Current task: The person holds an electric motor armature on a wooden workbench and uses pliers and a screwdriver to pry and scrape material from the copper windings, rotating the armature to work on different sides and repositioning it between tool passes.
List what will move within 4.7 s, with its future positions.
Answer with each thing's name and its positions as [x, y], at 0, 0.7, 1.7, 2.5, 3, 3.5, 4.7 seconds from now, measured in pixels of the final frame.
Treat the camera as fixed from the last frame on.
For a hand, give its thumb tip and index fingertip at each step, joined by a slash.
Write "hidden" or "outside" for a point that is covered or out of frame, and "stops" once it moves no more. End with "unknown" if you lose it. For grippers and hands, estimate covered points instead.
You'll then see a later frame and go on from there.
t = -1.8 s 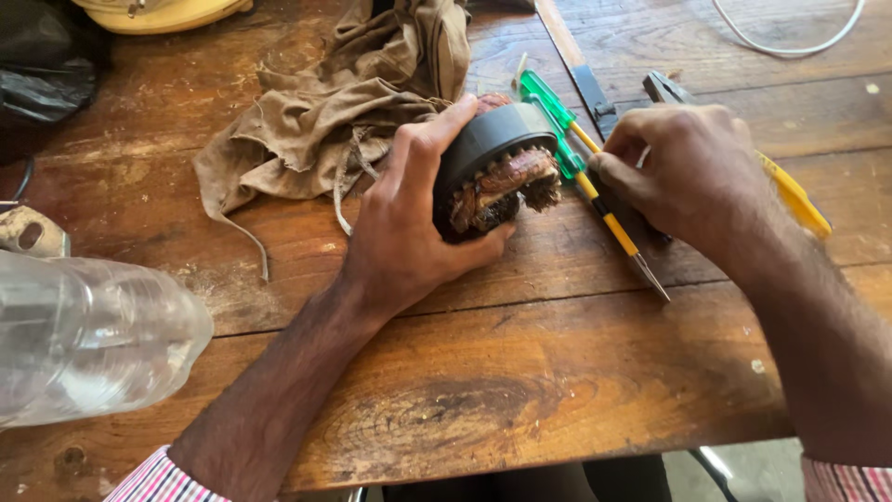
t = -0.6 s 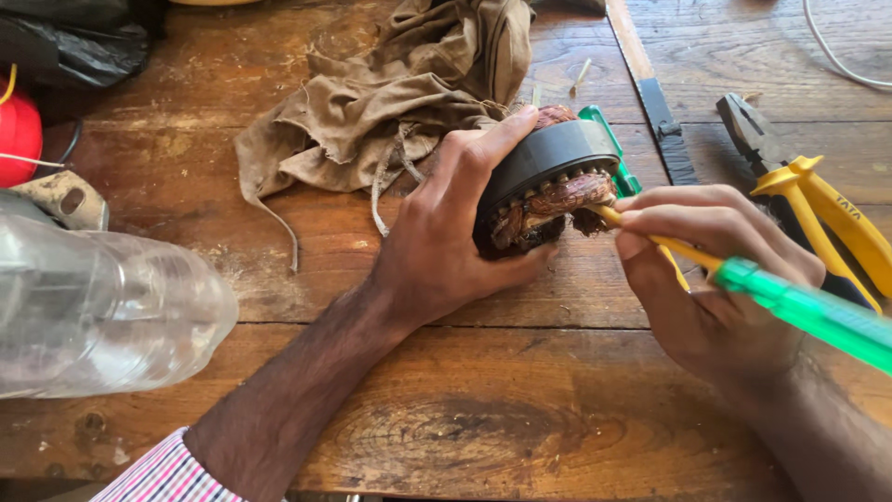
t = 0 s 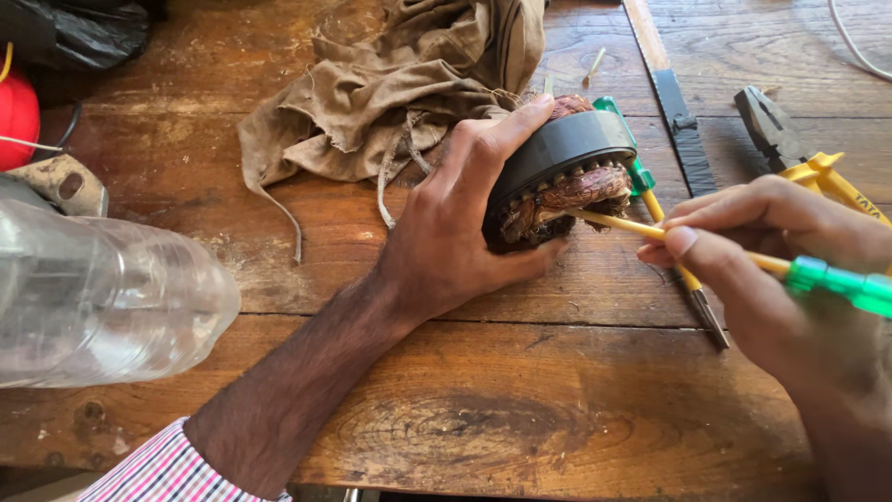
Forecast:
motor armature with copper windings: [560, 170] [538, 185] [570, 153] [583, 181] [592, 198] [557, 167] [563, 173]
green-handled screwdriver with plain yellow shaft: [783, 269] [750, 308] [740, 272] outside [705, 180] [741, 114] [741, 114]
left hand: [568, 249]/[537, 103] [548, 260]/[505, 130] [569, 230]/[555, 82] [580, 222]/[552, 137] [602, 267]/[613, 123] [570, 191]/[528, 109] [550, 230]/[530, 233]
right hand: [682, 221]/[681, 221] [665, 244]/[683, 256] [659, 215]/[670, 222] [889, 104]/[876, 106] [715, 174]/[686, 136] [801, 123]/[799, 92] [748, 136]/[782, 101]

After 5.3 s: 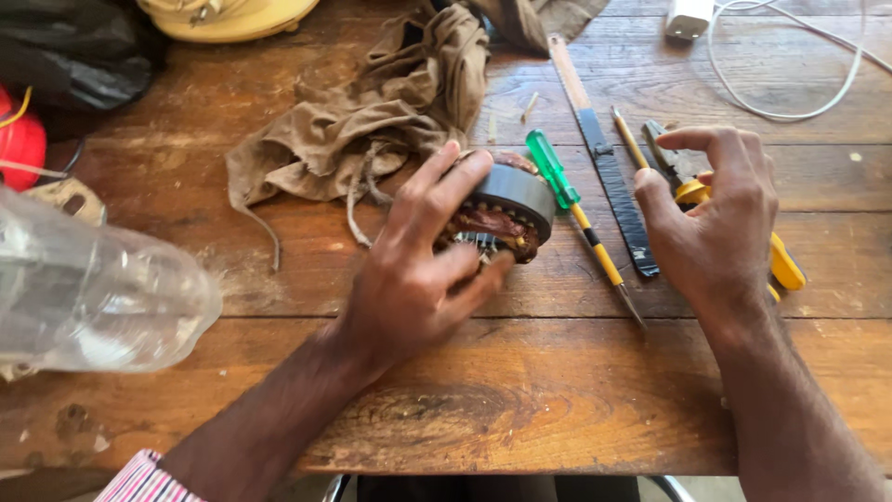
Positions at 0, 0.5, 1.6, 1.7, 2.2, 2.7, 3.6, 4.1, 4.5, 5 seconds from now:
left hand: [507, 260]/[474, 259] [484, 251]/[456, 257] [465, 228]/[452, 230] [476, 226]/[464, 218] [484, 255]/[456, 250] [488, 268]/[487, 239] [481, 240]/[465, 224] [454, 222]/[449, 215] [466, 236]/[456, 217] [483, 249]/[477, 226]
right hand: [648, 173]/[670, 152] [680, 161]/[702, 136] [653, 168]/[675, 147] [656, 165]/[678, 147] [662, 169]/[679, 146] [659, 171]/[678, 145] [650, 171]/[670, 150] [649, 166]/[669, 144] [527, 290]/[549, 171] [492, 277]/[539, 139]

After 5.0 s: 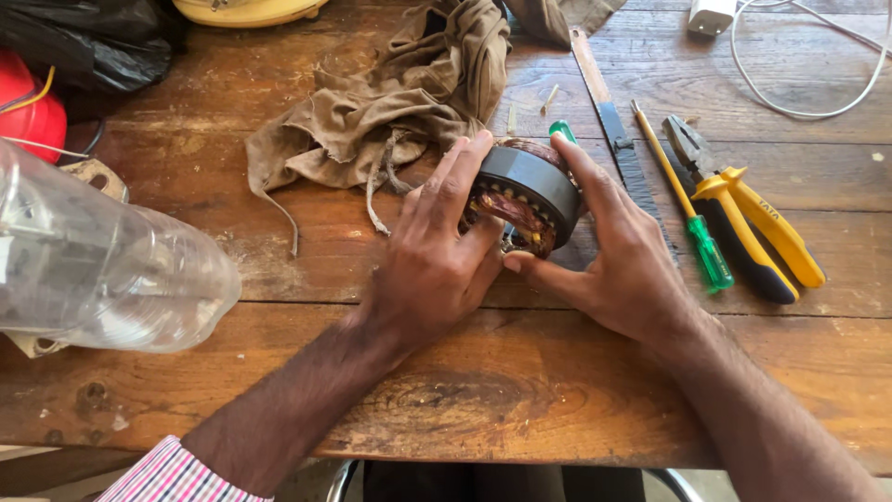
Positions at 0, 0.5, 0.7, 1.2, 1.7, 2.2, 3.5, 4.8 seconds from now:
motor armature with copper windings: [523, 195] [513, 194] [515, 193] [522, 191] [533, 182] [536, 174] [546, 170] [545, 169]
left hand: [502, 242]/[495, 219] [490, 245]/[499, 218] [488, 245]/[498, 219] [495, 250]/[494, 232] [507, 239]/[498, 225] [489, 240]/[475, 233] [523, 201]/[508, 193] [527, 225]/[527, 198]
right hand: [509, 270]/[563, 132] [513, 281]/[564, 142] [513, 281]/[563, 138] [523, 273]/[573, 136] [530, 260]/[586, 130] [530, 247]/[596, 124] [533, 243]/[600, 121] [535, 237]/[600, 121]

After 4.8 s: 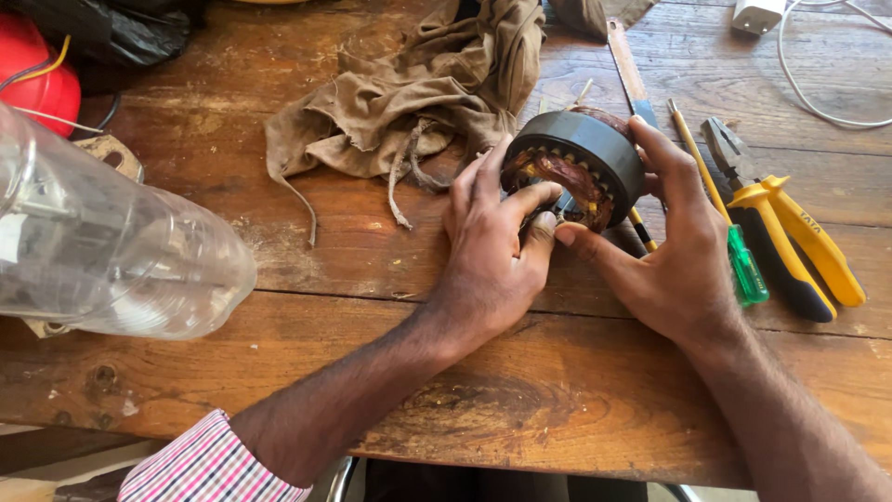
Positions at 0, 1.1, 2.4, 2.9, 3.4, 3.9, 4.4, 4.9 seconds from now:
motor armature with copper windings: [574, 167] [573, 171] [584, 168] [582, 168] [585, 163] [578, 148] [573, 150] [547, 151]
green-handled screwdriver with black-banded yellow shaft: [636, 218] [636, 218] [636, 218] [636, 218] [636, 218] [655, 210] stops
left hand: [551, 225]/[552, 197] [555, 218]/[558, 196] [556, 236]/[554, 210] [546, 203]/[547, 194] [604, 234]/[557, 117] [540, 196]/[518, 118] [557, 208]/[531, 89] [538, 221]/[518, 86]
right hand: [560, 238]/[640, 120] [559, 239]/[636, 124] [571, 233]/[643, 122] [665, 180]/[671, 135] [623, 204]/[641, 168] [641, 206]/[653, 187] [699, 186]/[714, 161] [691, 179]/[709, 166]

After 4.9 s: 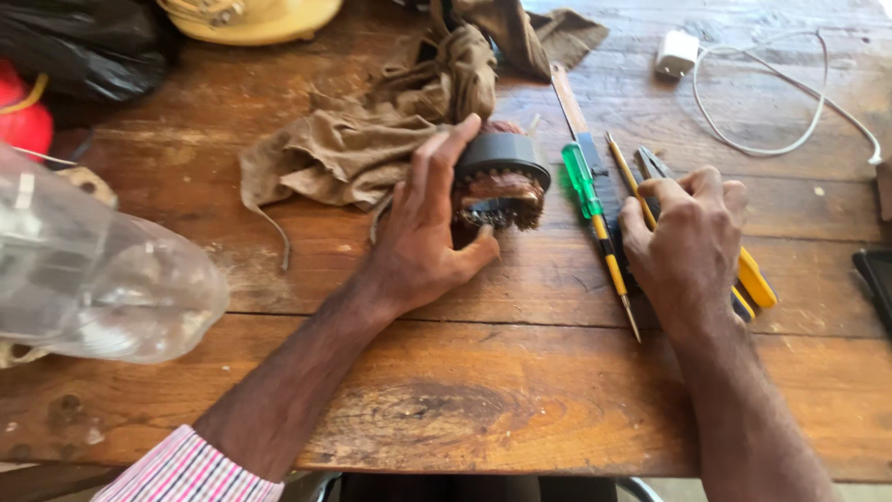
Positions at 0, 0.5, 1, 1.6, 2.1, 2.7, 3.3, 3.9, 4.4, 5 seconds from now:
green-handled screwdriver with plain yellow shaft: [644, 206] [631, 194] [675, 172] [729, 271] [658, 327] [611, 303] [639, 265] [614, 288] [608, 286] [631, 315]
left hand: [496, 240]/[471, 121] [528, 253]/[477, 127] [520, 241]/[486, 126] [517, 240]/[483, 126] [514, 246]/[482, 124] [514, 241]/[484, 127] [521, 237]/[485, 128] [520, 241]/[487, 129] [514, 240]/[488, 126] [510, 221]/[501, 130]
right hand: [629, 200]/[644, 188] [630, 194]/[643, 195] [688, 152]/[697, 132] [712, 214]/[678, 190] [613, 277]/[587, 261] [565, 275]/[557, 260] [578, 237]/[564, 236] [571, 260]/[551, 248] [565, 249]/[551, 233] [587, 263]/[571, 241]

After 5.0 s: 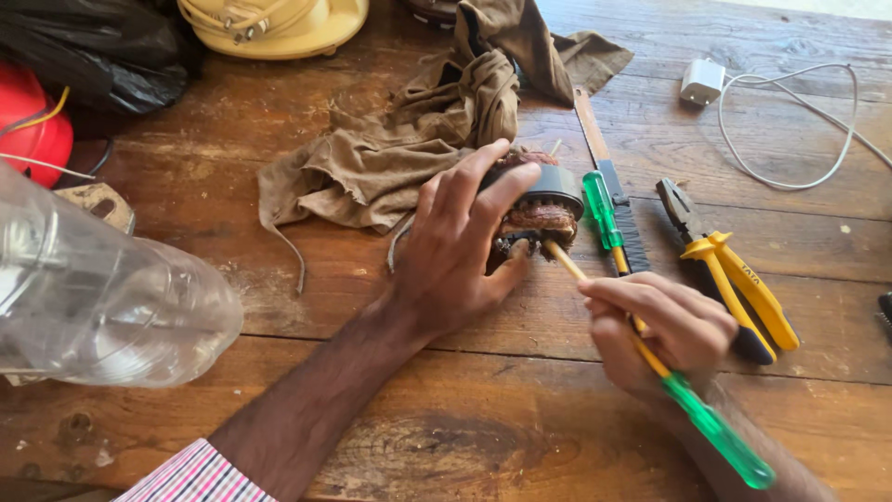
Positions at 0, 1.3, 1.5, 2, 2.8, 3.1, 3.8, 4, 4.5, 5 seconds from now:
motor armature with copper windings: [535, 204] [519, 203] [520, 202] [520, 202] [514, 209] stops
green-handled screwdriver with plain yellow shaft: [658, 367] [616, 320] [617, 317] [620, 338] [602, 348] stops
left hand: [529, 249]/[526, 164] [526, 212]/[504, 185] [524, 210]/[504, 187] [516, 209]/[501, 189] [496, 209]/[503, 156] [488, 210]/[508, 156] [492, 209]/[501, 163] [494, 205]/[499, 156] [447, 155]/[485, 158] [468, 157]/[492, 169]
right hand: [607, 297]/[592, 275] [565, 273]/[552, 251] [563, 267]/[554, 246] [579, 270]/[571, 252] [557, 287]/[554, 270] [552, 292]/[550, 273] [563, 289]/[557, 272] [563, 289]/[557, 272] [561, 287]/[555, 270] [550, 290]/[553, 267]

